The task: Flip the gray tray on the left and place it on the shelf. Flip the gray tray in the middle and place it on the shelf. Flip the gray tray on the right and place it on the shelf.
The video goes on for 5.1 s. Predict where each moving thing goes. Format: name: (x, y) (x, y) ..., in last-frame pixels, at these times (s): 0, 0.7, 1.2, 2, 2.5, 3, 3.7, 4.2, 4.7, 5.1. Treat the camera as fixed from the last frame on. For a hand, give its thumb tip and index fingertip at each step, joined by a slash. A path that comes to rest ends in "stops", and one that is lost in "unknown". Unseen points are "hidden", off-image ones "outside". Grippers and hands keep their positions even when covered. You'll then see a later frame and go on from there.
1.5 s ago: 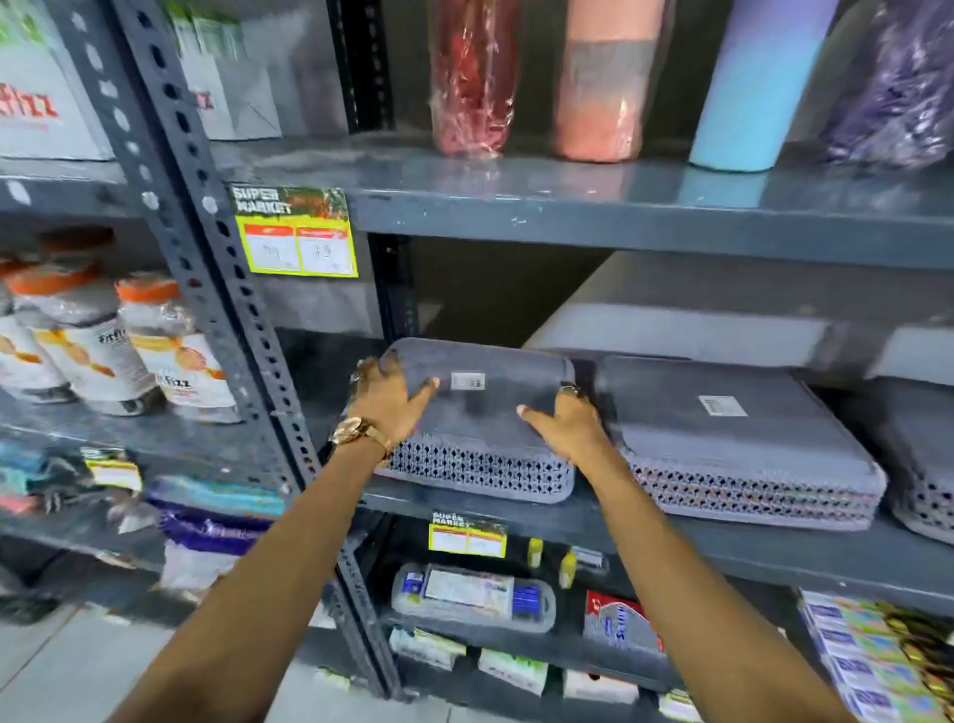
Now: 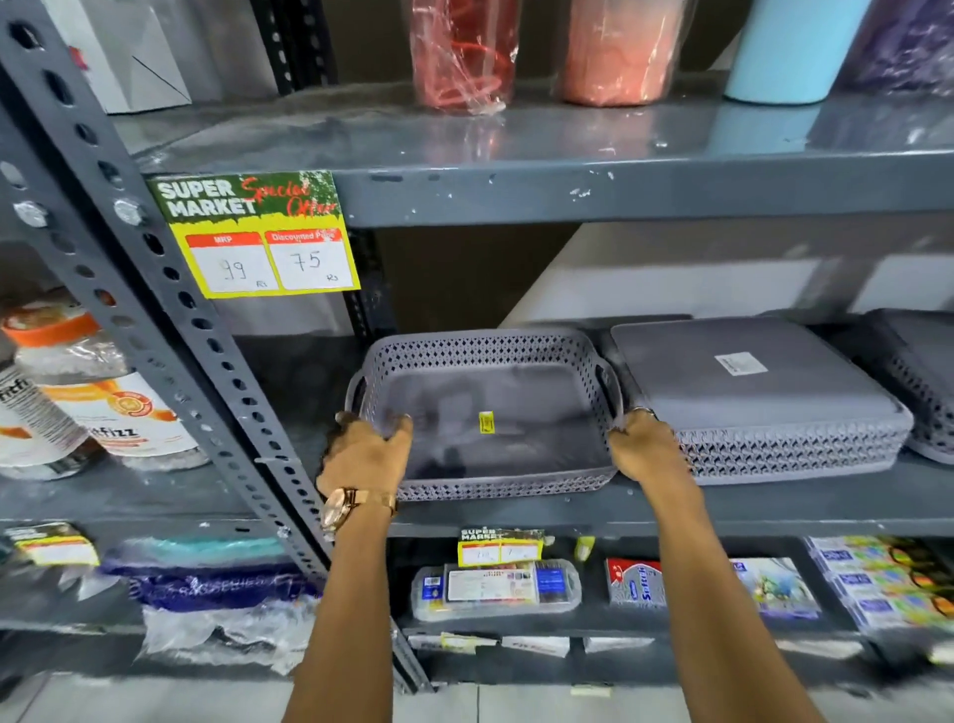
gray perforated plastic tray: (484, 416) (420, 415) stops
gray perforated plastic tray: (753, 395) (751, 393) (764, 391) (779, 389) (793, 396) stops
gray perforated plastic tray: (917, 380) (917, 380) (917, 380) (917, 380) (917, 380) outside outside outside outside outside
left hand: (403, 412)/(364, 434) (734, 385)/(676, 368) (731, 329)/(637, 358) (692, 379)/(670, 378) (754, 391)/(731, 352) outside/(930, 351) outside/(945, 313) outside/(916, 323) outside/(951, 378) (843, 400)/(798, 374)
right hand: (622, 438)/(617, 446) (843, 366)/(865, 379) (861, 383)/(850, 375) (919, 390)/(898, 365) (944, 380)/(933, 356) outside outside outside outside outside

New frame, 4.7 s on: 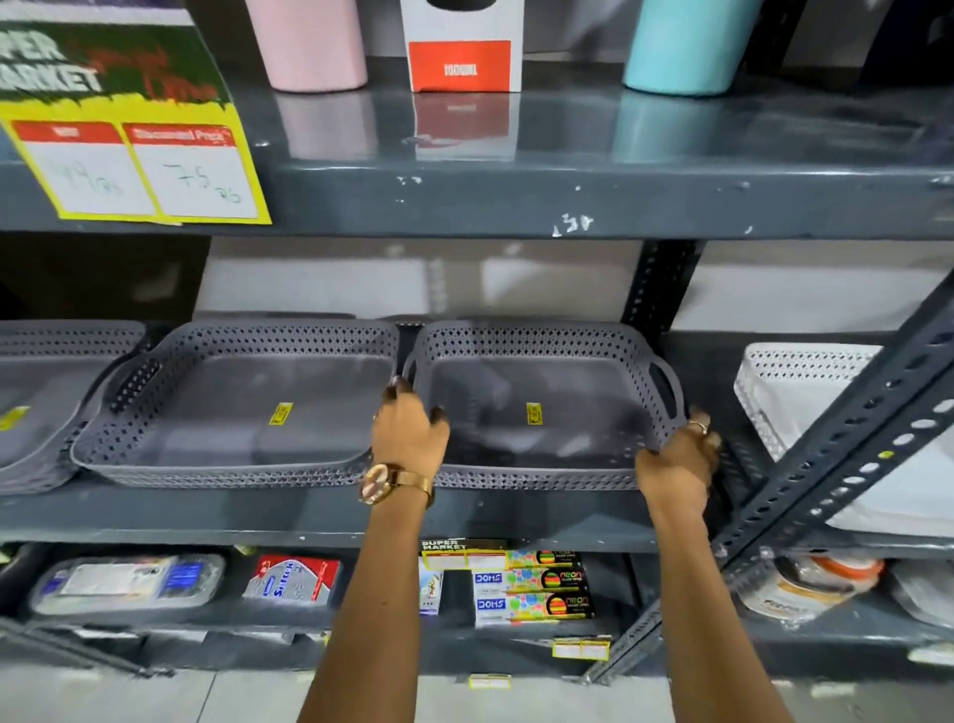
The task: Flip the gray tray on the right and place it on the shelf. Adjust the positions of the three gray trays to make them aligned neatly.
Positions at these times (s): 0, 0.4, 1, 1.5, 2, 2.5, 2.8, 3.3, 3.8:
gray perforated plastic tray: (40, 400) (40, 400) (36, 407) (80, 376) (59, 399) (35, 420) (39, 420) (49, 415) (50, 412)
gray perforated plastic tray: (250, 402) (245, 402) (247, 407) (263, 380) (253, 414) (240, 432) stops
gray perforated plastic tray: (543, 404) (551, 403) (529, 414) (529, 388) (542, 428) (546, 444) stops
left hand: (437, 405)/(412, 390) (269, 409)/(241, 381) (97, 427)/(91, 412) (122, 399)/(122, 380) (104, 438)/(102, 414) (82, 457)/(79, 437) stops
right hand: (645, 454)/(687, 423) (387, 391)/(449, 389) (373, 434)/(395, 429) (383, 404)/(402, 400) (376, 448)/(405, 437) (373, 470)/(404, 447) (369, 467)/(404, 423) (380, 463)/(414, 428) (373, 459)/(408, 429)

